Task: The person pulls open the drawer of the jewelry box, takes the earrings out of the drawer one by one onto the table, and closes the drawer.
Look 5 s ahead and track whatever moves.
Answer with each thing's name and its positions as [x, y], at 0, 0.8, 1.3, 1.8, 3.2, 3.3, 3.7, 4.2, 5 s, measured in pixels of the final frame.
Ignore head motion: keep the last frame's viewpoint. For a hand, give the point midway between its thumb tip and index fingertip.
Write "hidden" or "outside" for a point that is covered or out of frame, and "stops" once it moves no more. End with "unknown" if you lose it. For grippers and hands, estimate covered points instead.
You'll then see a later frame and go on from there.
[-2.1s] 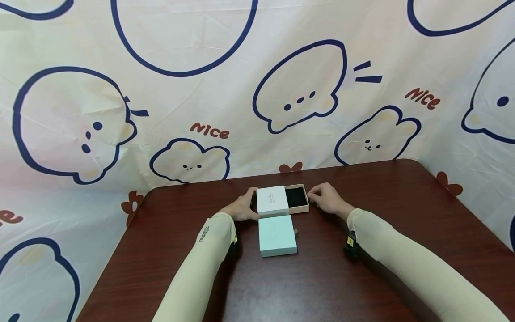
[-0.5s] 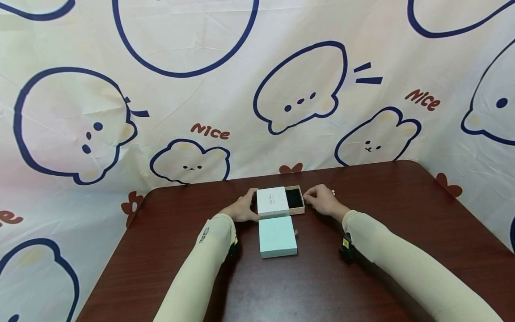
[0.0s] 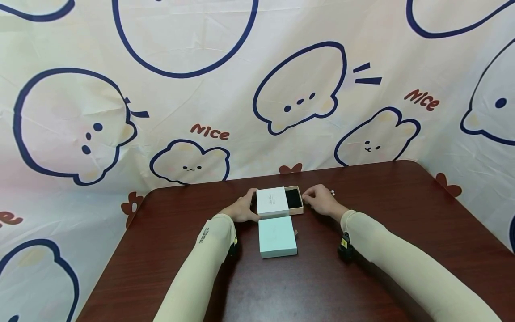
right hand: [297, 198] [295, 198] [293, 198] [292, 199] [287, 199] stops

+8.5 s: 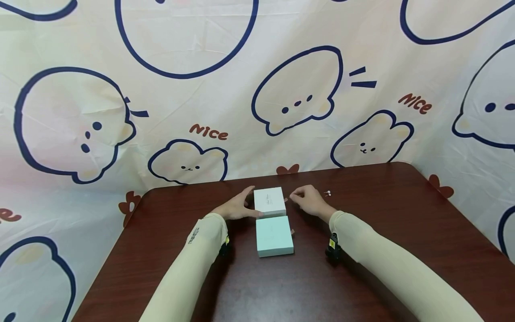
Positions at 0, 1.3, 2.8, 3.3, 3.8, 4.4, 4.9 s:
left hand: [253, 199] [247, 195] [246, 202] [245, 206] [246, 210] [250, 220] [255, 229]
right hand: [285, 197] [290, 198] [290, 209] [290, 213] [290, 219] [291, 225] [290, 230]

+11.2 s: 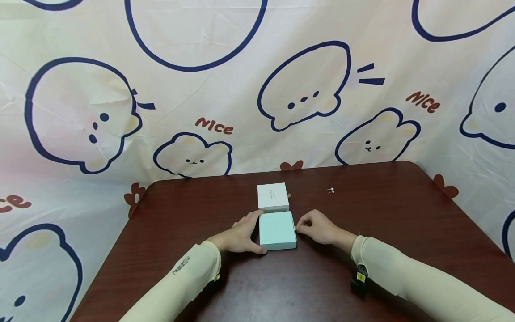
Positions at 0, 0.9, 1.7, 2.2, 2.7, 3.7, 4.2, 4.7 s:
right hand: [292, 230] [294, 230] [296, 230] [296, 229] [298, 229] [302, 229] stops

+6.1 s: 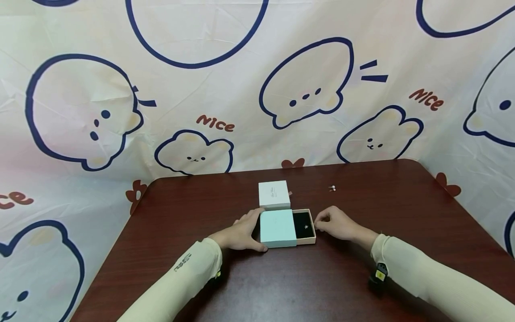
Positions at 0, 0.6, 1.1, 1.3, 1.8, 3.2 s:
right hand: [311, 226] [313, 226] [314, 226] [315, 226] [317, 226] [321, 227]

